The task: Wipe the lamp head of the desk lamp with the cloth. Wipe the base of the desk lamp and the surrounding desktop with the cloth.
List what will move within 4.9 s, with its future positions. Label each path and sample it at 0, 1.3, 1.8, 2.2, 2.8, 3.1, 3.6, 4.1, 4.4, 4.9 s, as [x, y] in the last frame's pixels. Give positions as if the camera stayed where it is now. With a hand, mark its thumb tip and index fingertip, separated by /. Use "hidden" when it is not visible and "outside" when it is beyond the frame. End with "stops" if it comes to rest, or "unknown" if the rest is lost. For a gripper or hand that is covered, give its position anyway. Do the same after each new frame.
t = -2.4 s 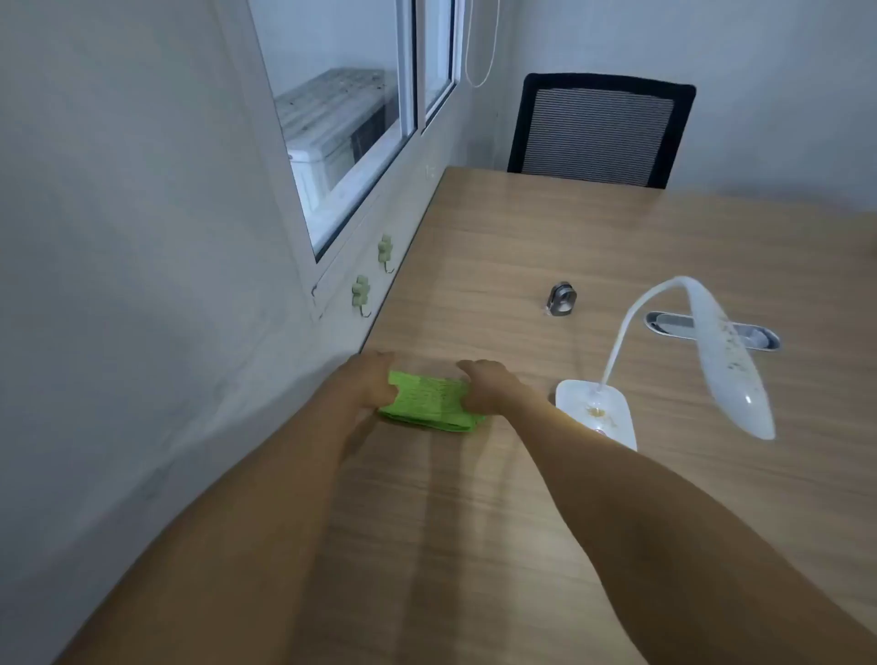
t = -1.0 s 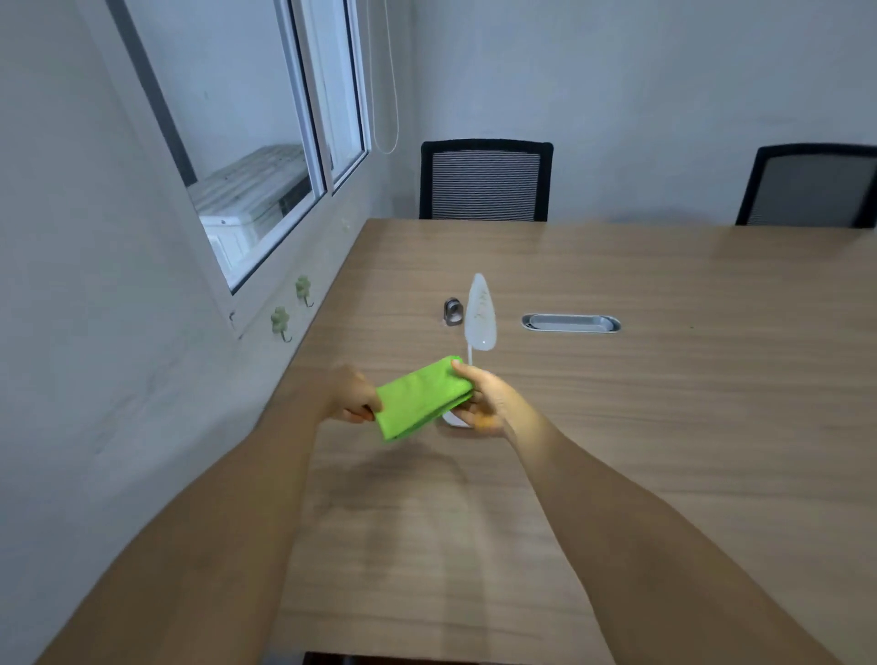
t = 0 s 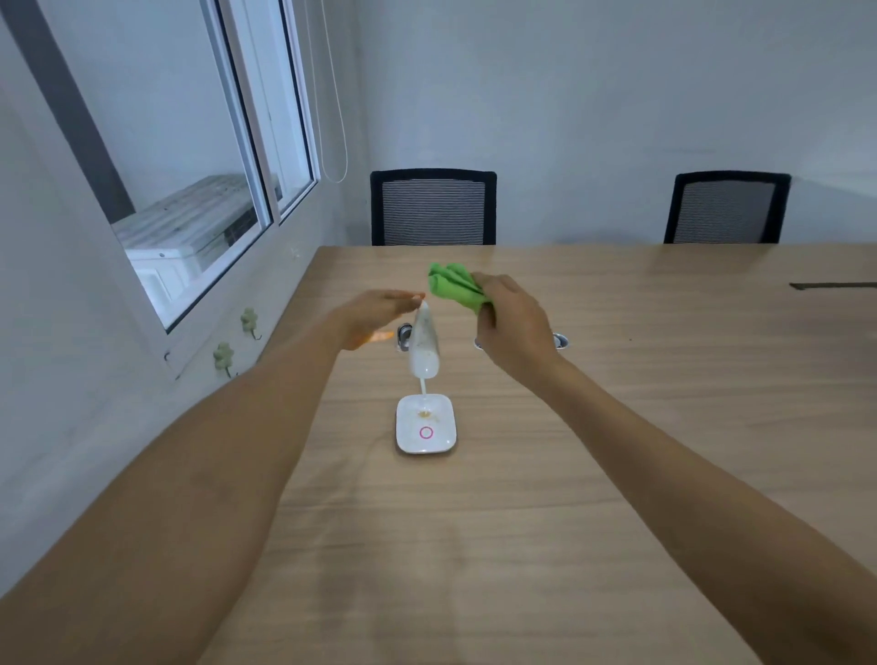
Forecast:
green cloth: [458, 287] [424, 324] [432, 325] [469, 321] [476, 348] [435, 396] [417, 427] [415, 417] [412, 428] [424, 437]
left hand: [421, 301]/[426, 297] [419, 311]/[425, 307] [422, 310]/[427, 303] [423, 307]/[429, 300] [413, 305]/[414, 305] [350, 434]/[335, 415] [328, 494]/[318, 466] stops
right hand: [493, 306]/[475, 272] [473, 335]/[435, 313] [481, 341]/[446, 313] [509, 341]/[479, 313] [511, 371]/[495, 336] [465, 419]/[449, 393] [441, 450]/[419, 427] [431, 425]/[421, 406] [434, 442]/[416, 420] [455, 455]/[433, 434]

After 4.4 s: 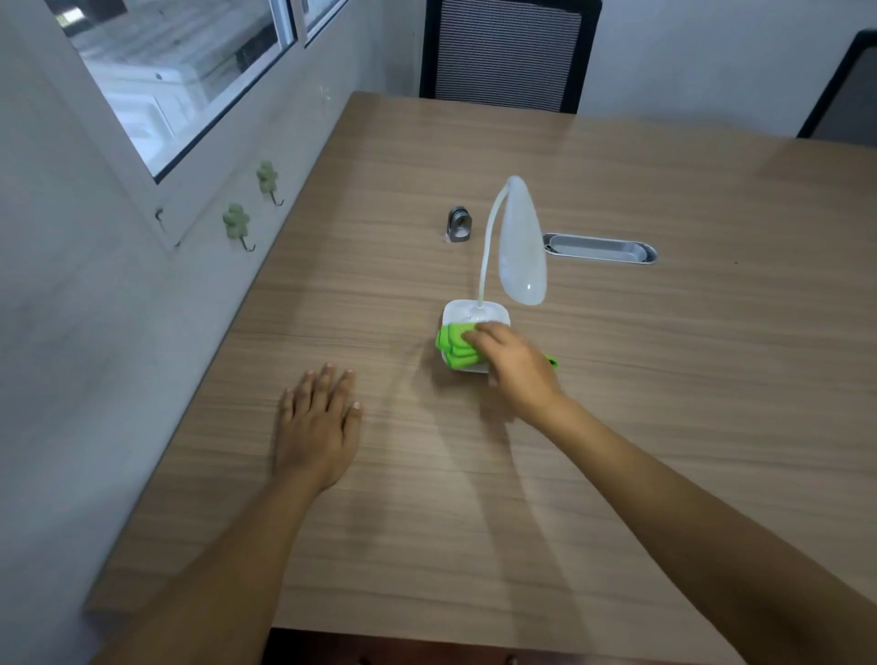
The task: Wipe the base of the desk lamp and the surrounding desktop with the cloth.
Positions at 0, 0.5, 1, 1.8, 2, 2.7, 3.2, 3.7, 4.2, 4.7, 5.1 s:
green cloth: [463, 346] [477, 357] [511, 337] [525, 348] [491, 332] [464, 335] [457, 337] [450, 347] [446, 329] [428, 336] [475, 349]
right hand: [490, 365]/[469, 335] [513, 385]/[487, 355] [541, 361]/[520, 336] [539, 363]/[529, 341] [511, 364]/[503, 360] [445, 363]/[445, 379] [443, 354]/[440, 378] [440, 354]/[439, 350] [406, 331]/[407, 323] [413, 333]/[409, 329] [502, 366]/[478, 343]

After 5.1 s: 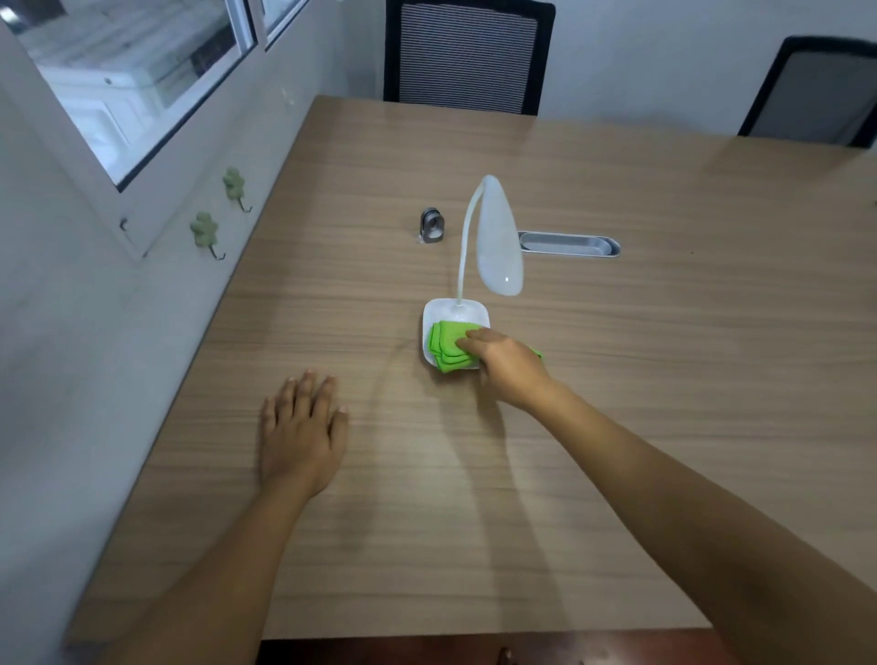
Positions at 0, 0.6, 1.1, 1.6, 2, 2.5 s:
green cloth: [456, 346] [481, 360] [493, 330] [446, 355] [447, 344] [433, 346]
right hand: [483, 360]/[459, 340] [498, 368]/[484, 350] [510, 341]/[508, 336] [424, 356]/[421, 352] [433, 357]/[434, 352] [441, 350]/[432, 347]

